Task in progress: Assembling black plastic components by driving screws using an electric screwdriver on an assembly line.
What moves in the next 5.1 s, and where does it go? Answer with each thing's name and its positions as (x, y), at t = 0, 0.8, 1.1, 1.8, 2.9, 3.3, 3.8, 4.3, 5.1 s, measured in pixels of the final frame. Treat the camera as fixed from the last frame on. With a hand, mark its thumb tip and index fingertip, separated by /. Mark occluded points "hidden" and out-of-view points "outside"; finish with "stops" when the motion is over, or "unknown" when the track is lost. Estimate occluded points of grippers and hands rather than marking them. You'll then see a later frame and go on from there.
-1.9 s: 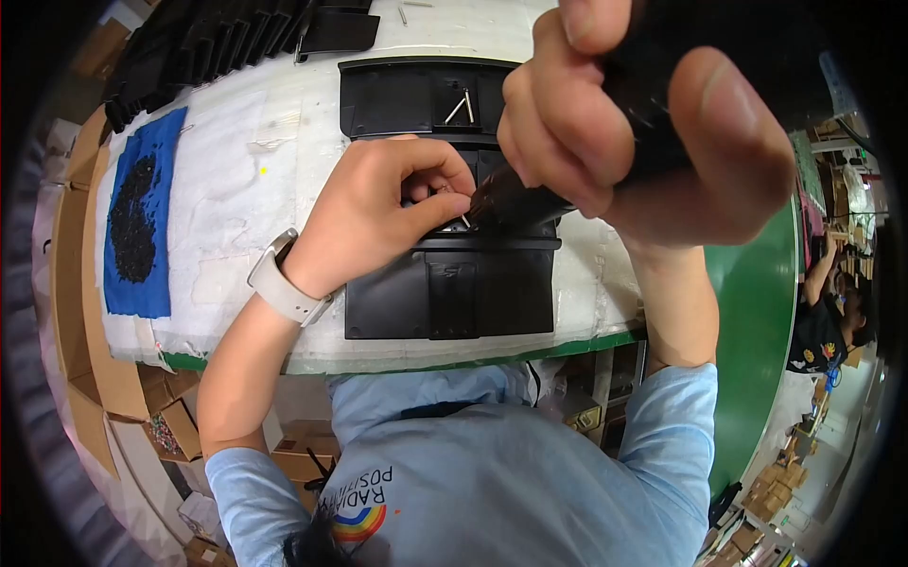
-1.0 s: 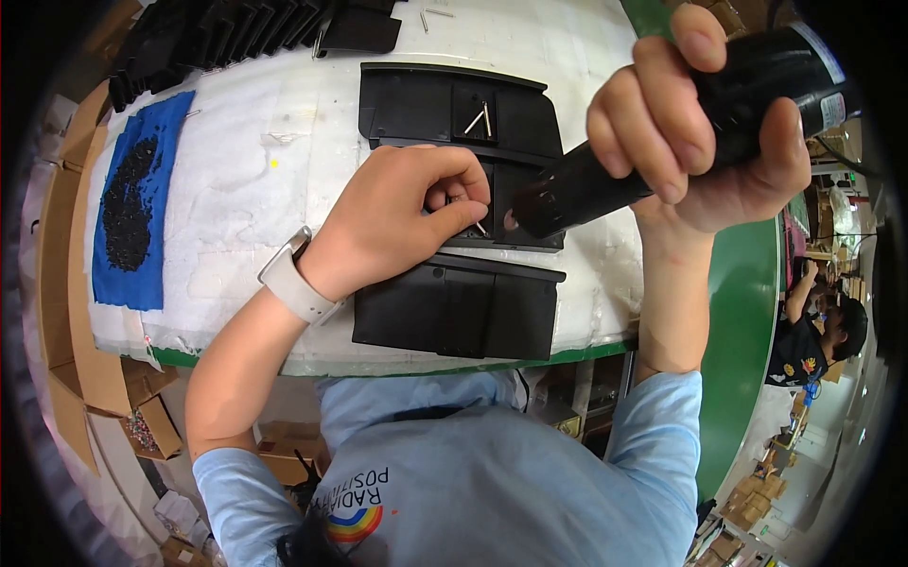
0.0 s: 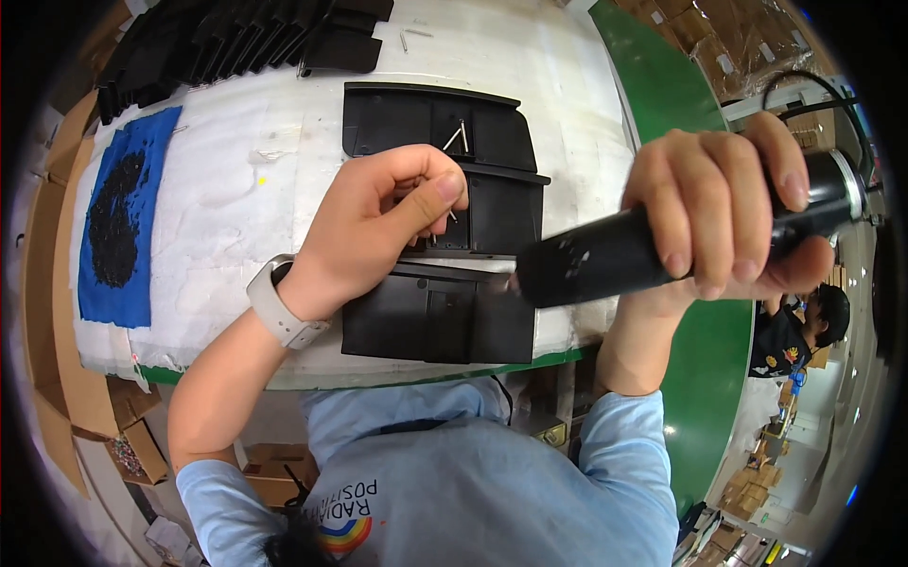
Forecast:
black electric screwdriver: (688, 234) (683, 211) (700, 202) (697, 195) (645, 207) (630, 208) (617, 190) (616, 176) (702, 206)
black plastic panel: (468, 213) (468, 213) (468, 213) (465, 214) (467, 217) (463, 220) (463, 222) (460, 219) (438, 218)
left hand: (466, 197)/(460, 213) (470, 226)/(473, 224) (434, 196)/(450, 179) (438, 203)/(441, 196) (451, 239)/(445, 227) (445, 242)/(439, 233) (451, 239)/(439, 236) (455, 245)/(443, 242) (144, 160)/(135, 164)
right hand: (823, 281)/(800, 199) (826, 266)/(803, 173) (825, 237)/(796, 158) (807, 213)/(767, 133) (789, 260)/(724, 127) (759, 247)/(683, 127) (714, 213)/(610, 105) (689, 201)/(576, 103) (806, 221)/(754, 141)

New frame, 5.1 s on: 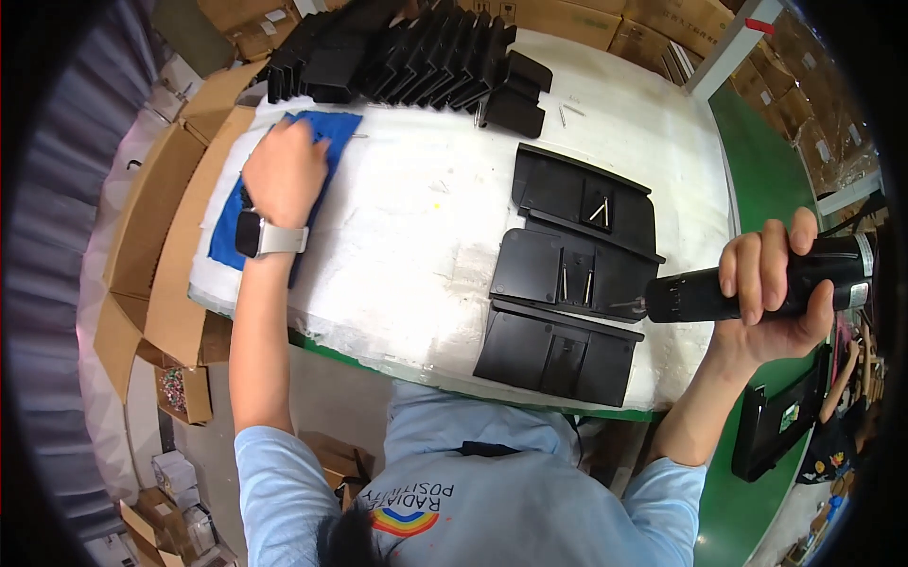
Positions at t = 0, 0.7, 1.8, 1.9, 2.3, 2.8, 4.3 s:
black electric screwdriver: (759, 283) (748, 263) (739, 281) (734, 282) (740, 284) (718, 344) (661, 420)
small metal spring: (360, 136) (360, 136) (360, 136) (360, 136) (358, 135) (538, 297) hidden
left hand: (322, 148)/(313, 148) (270, 159)/(266, 164) (558, 299)/(558, 289) (558, 307)/(563, 292) (353, 135)/(353, 127) (524, 285)/(526, 273) (551, 377)/(544, 363)
right hand: (828, 294)/(800, 235) (781, 266)/(746, 210) (808, 276)/(789, 213) (810, 271)/(791, 213) (817, 268)/(792, 221) (830, 331)/(794, 259) (647, 512)/(641, 432)

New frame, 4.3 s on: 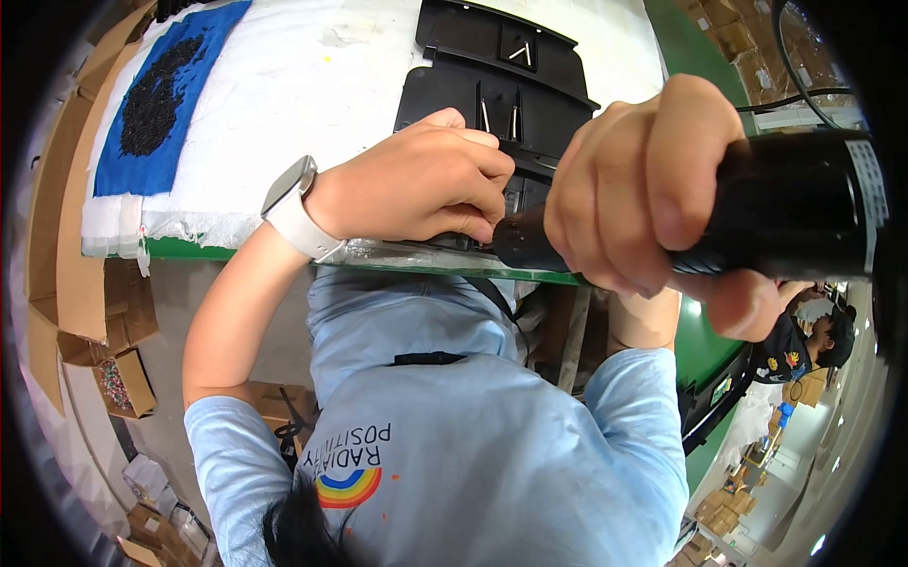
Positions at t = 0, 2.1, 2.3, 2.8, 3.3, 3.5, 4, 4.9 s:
black electric screwdriver: (695, 210) (722, 149) (727, 138) (734, 163) (728, 160) (747, 167) (764, 167) (718, 158)
black plastic panel: (504, 198) (505, 149) (505, 149) (505, 149) (505, 149) (505, 149) (505, 149) (525, 156)
small metal spring: outside outside outside outside outside hidden hidden (523, 178)
left hand: (487, 238)/(476, 222) (162, 75)/(151, 84) (157, 71)/(147, 83) (491, 134)/(502, 123) (513, 137)/(529, 116) outside outside (513, 175)/(518, 160)
right hand: (696, 376)/(675, 225) (807, 215)/(756, 125) (805, 204)/(742, 108) (824, 216)/(805, 132) (817, 195)/(790, 130) (817, 204)/(805, 134) (797, 192)/(763, 126) (809, 165)/(752, 88)

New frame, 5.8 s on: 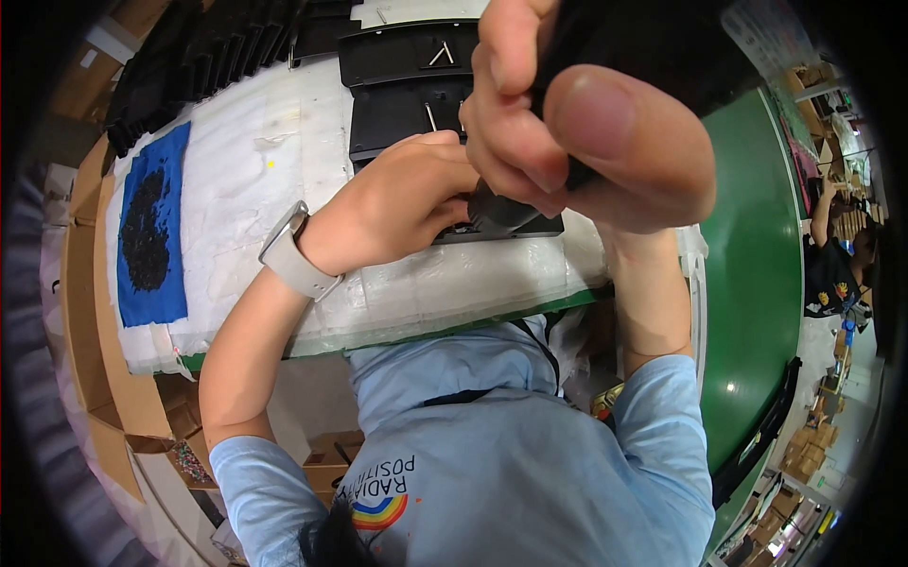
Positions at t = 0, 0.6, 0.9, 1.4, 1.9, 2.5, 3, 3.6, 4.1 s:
black electric screwdriver: (610, 99) (615, 108) (637, 115) (628, 111) (615, 94) (617, 80) (552, 26) stops
black plastic panel: (461, 198) (460, 200) (464, 197) (465, 201) (459, 198) (461, 194) (461, 239) (464, 244) (453, 223)
black plastic panel: (433, 113) (433, 113) (433, 113) (433, 113) (433, 113) (433, 113) (452, 115) (459, 164) (441, 141)
left hand: (467, 218)/(467, 203) (469, 212)/(472, 196) (474, 211)/(472, 198) (473, 218)/(479, 202) (469, 215)/(479, 204) (411, 222)/(388, 150) (416, 278)/(412, 231) (430, 289)/(396, 246) (426, 284)/(411, 230)
right hand: (756, 75)/outside (671, 58)/outside (675, 80)/(561, 11) (608, 75)/(520, 22) (549, 50)/(476, 9) (576, 79)/(597, 46) (519, 117)/(533, 73) (537, 174)/(511, 121) (483, 94)/(491, 54)

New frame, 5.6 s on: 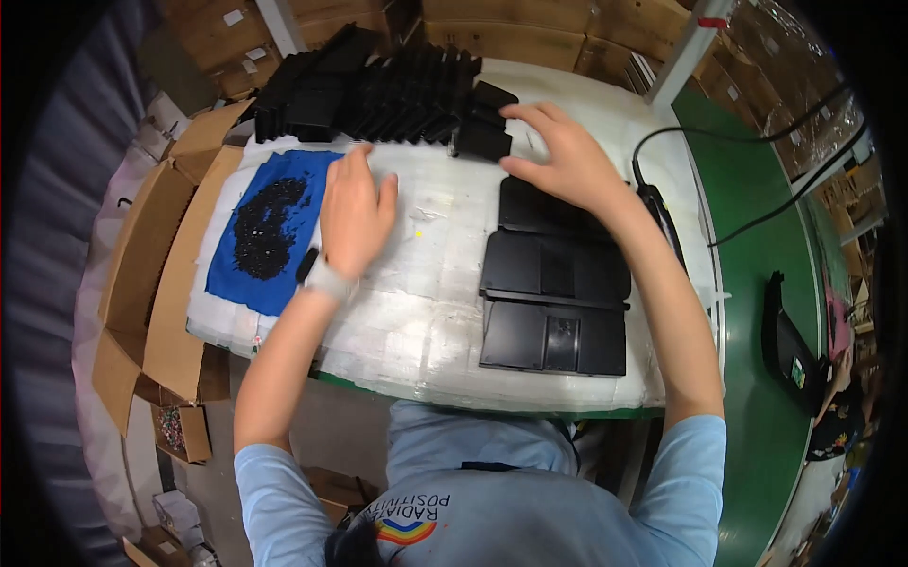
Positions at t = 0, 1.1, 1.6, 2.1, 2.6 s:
black electric screwdriver: (663, 231) (663, 231) (663, 231) (666, 251) (716, 168)
left hand: (398, 179)/(386, 156) (393, 166)/(364, 141) (364, 200)/(363, 187) (270, 212)/(263, 216) (456, 233)/(459, 223)
right hand: (511, 164)/(510, 114) (443, 120)/(383, 85) (456, 129)/(414, 82) (652, 236)/(677, 233) (764, 131)/(712, 105)

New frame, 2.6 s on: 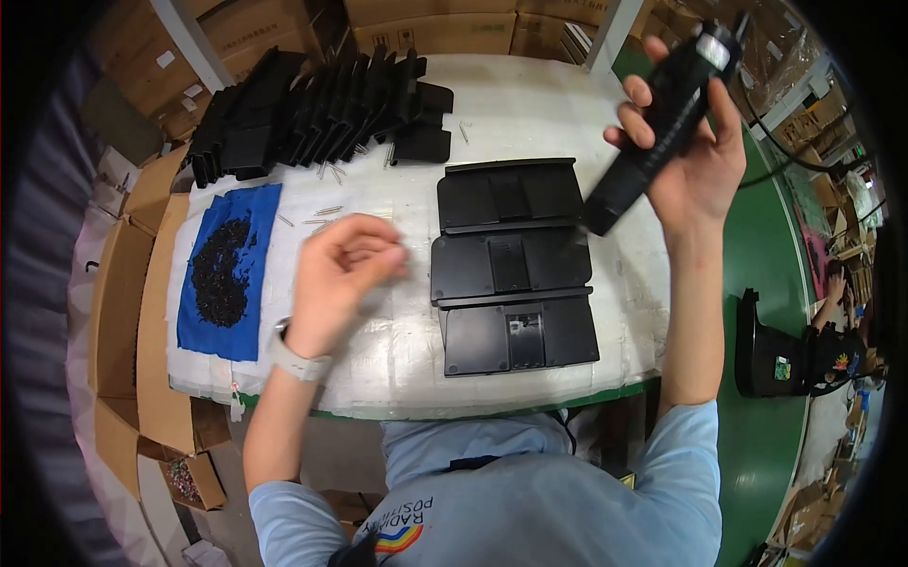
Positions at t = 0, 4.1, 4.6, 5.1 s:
left hand: (393, 248)/(394, 237) (364, 197)/(359, 190) (389, 191)/(386, 182) (275, 245)/(274, 238)

